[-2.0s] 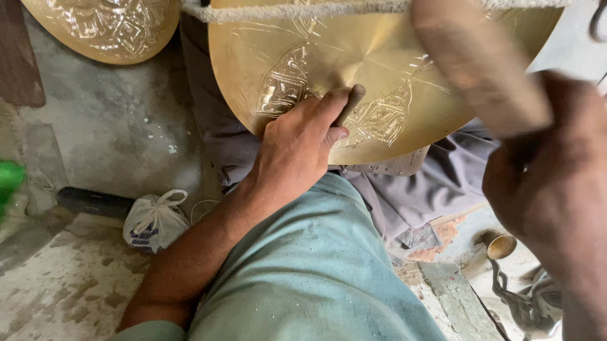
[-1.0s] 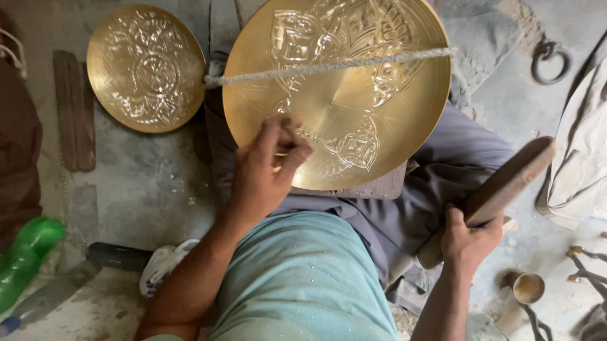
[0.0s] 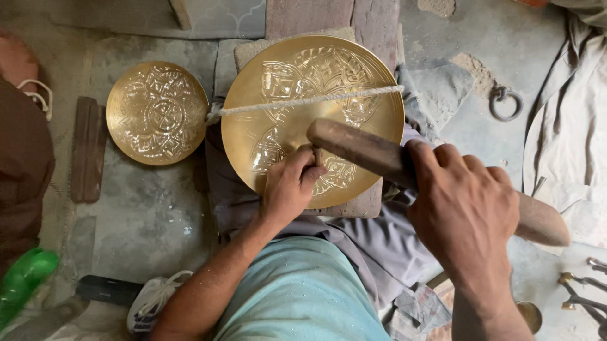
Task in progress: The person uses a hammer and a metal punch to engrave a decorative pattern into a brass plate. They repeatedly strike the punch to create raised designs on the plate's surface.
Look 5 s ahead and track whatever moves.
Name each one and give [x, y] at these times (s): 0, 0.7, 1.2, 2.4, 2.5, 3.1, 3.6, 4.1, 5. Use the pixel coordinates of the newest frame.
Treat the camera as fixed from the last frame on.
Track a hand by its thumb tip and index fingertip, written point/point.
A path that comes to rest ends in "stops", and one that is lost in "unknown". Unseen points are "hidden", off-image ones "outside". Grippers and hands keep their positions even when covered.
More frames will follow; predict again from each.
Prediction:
wooden mallet stick: [427, 178] [404, 226] [458, 189] [443, 128] [399, 148] [444, 136] [437, 142] [440, 136] [446, 132]
metal engraving punch: [319, 158] [346, 179] [313, 161] [319, 165] stops
left hand: [329, 165]/[320, 153] [329, 178]/[349, 172] [322, 176]/[313, 161] [325, 179]/[318, 163] [325, 179]/[319, 162] stops
right hand: [419, 175]/[418, 142] [407, 240]/[426, 224] [427, 213]/[452, 195] [436, 156]/[413, 134] [437, 157]/[414, 134] [442, 161]/[421, 137] [443, 174]/[424, 151] [431, 160]/[428, 134] [440, 158]/[428, 138]

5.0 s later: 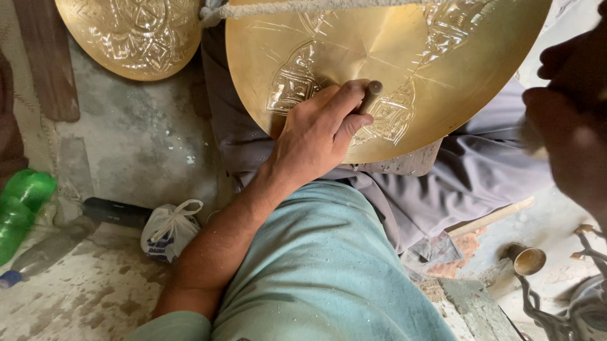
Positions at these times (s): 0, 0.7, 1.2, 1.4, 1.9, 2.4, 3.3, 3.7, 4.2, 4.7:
wooden mallet stick: [586, 62] [583, 62] [588, 64] [561, 74] [521, 102] [534, 80] [470, 103] [465, 108] [562, 102] [466, 121]
metal engraving punch: [368, 99] [372, 100] [372, 102] [372, 102] [371, 104] [366, 107] [370, 111] [369, 112] [376, 108] [373, 109]
left hand: [371, 121]/[370, 89] [372, 121]/[374, 88] [373, 123]/[376, 88] [371, 122]/[376, 89] [370, 125]/[373, 95] [367, 129]/[365, 103] [371, 126]/[373, 95] [371, 127]/[378, 94] stops
right hand: [553, 103]/[548, 69] [563, 98]/[552, 70] [556, 115]/[550, 77] [545, 117]/[551, 91] [544, 149]/[552, 102] [555, 136]/[555, 99] [521, 129]/[527, 111] [522, 135]/[527, 114] [524, 139]/[528, 115] [526, 150]/[529, 117]

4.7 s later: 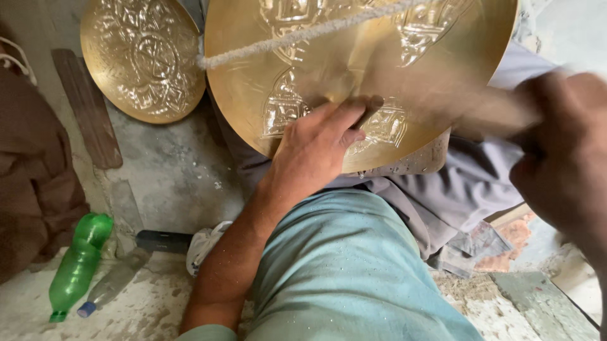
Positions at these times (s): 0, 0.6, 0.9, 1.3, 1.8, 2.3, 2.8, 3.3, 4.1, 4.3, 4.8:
wooden mallet stick: [469, 106] [528, 86] [472, 133] [598, 127] [490, 79] outside outside [598, 54] [537, 121] outside [587, 163]
metal engraving punch: [366, 113] [366, 119] [366, 122] [360, 118] [357, 121] [361, 117] [363, 115] [364, 116] [320, 128] [184, 133] [251, 128]
large engraved brass plate: [353, 57] [353, 57] [353, 57] [353, 57] [353, 57] [353, 57] [353, 57] [353, 57] [353, 57] [353, 57] [382, 44]
left hand: [364, 135]/[367, 102] [364, 138]/[370, 104] [360, 141]/[365, 111] [368, 131]/[359, 113] [368, 133]/[354, 123] [370, 131]/[363, 107] [369, 130]/[363, 104] [368, 131]/[366, 103] [339, 133]/[330, 116] [233, 130]/[203, 119] [274, 138]/[261, 131]
right hand: [543, 126]/[537, 90] [520, 145]/[538, 105] [535, 164]/[539, 126] [535, 174]/[575, 154] [574, 100]/[571, 61] [542, 97]/[551, 64] [555, 92]/[562, 60] [563, 98]/[560, 67] [566, 166]/[579, 144] [550, 171]/[576, 156] [522, 171]/[540, 168]

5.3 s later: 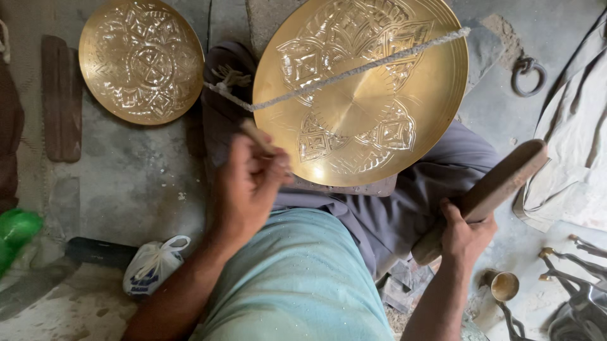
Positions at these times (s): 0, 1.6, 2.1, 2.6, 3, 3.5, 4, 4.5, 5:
wooden mallet stick: [482, 200] [469, 68] [444, 97] [480, 152] [479, 139] [414, 122] [397, 104] [388, 122] [402, 135]
metal engraving punch: [264, 144] [331, 114] [329, 129] [328, 142] [327, 150] [327, 145] [330, 145] [331, 143] [332, 151]
left hand: [283, 155]/[273, 141] [350, 119]/[337, 101] unknown
right hand: [446, 197]/[461, 195] [433, 124]/[469, 75] [399, 137]/[430, 118] [436, 162]/[467, 152] [453, 185]/[493, 150] [473, 146]/[449, 106] [441, 127]/[426, 87] [443, 121]/[421, 97] [442, 139]/[437, 117]

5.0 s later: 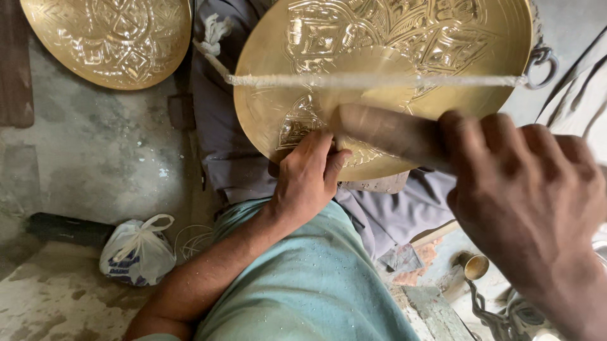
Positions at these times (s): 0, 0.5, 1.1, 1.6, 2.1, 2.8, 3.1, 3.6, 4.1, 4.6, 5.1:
wooden mallet stick: [422, 140] [421, 149] [429, 152] [428, 176] [459, 196] [528, 161] [477, 120] [423, 123] [408, 100] [401, 82] [398, 93]
metal engraving punch: [338, 145] [337, 145] [337, 145] [324, 141] [225, 136] [308, 139] [313, 138] [316, 133] stops
left hand: [348, 153]/[338, 137] [347, 154]/[336, 136] [344, 153]/[334, 138] [335, 153]/[330, 133] [253, 142]/[232, 127] [326, 145]/[312, 130] [331, 147]/[316, 139] stops
right hand: [467, 150]/[466, 125] [468, 164]/[459, 118] [467, 168]/[469, 131] [468, 193]/[471, 165] [433, 199]/[441, 199] [476, 204]/[506, 185] [502, 176]/[534, 133] [485, 126]/[463, 71] [490, 141]/[458, 78] [476, 138]/[459, 67] [481, 145]/[462, 79]

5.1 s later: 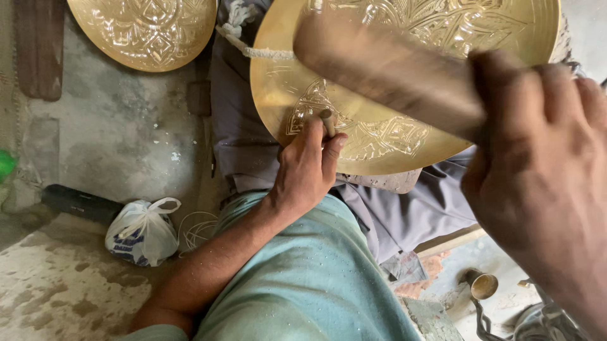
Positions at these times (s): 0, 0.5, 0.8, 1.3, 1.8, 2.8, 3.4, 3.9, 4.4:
wooden mallet stick: [413, 81] [424, 120] [415, 117] [445, 110] [391, 88] [425, 59] [410, 105] [493, 55] [442, 70]
metal engraving punch: [329, 124] [330, 130] [330, 129] [310, 129] [317, 130] stops
left hand: [344, 138]/[328, 132] [342, 138]/[329, 131] [343, 138]/[329, 131] [327, 134]/[312, 130] [335, 137]/[321, 134] [335, 138]/[322, 130] [339, 139]/[323, 129] [338, 138]/[323, 125] [336, 139]/[322, 130]
right hand: [496, 139]/[481, 66] [489, 143]/[477, 95] [485, 147]/[476, 101] [517, 160]/[519, 99] [469, 139]/[455, 64] [467, 130]/[463, 53] [472, 113]/[446, 76] [471, 113]/[490, 24] [477, 118]/[462, 56]

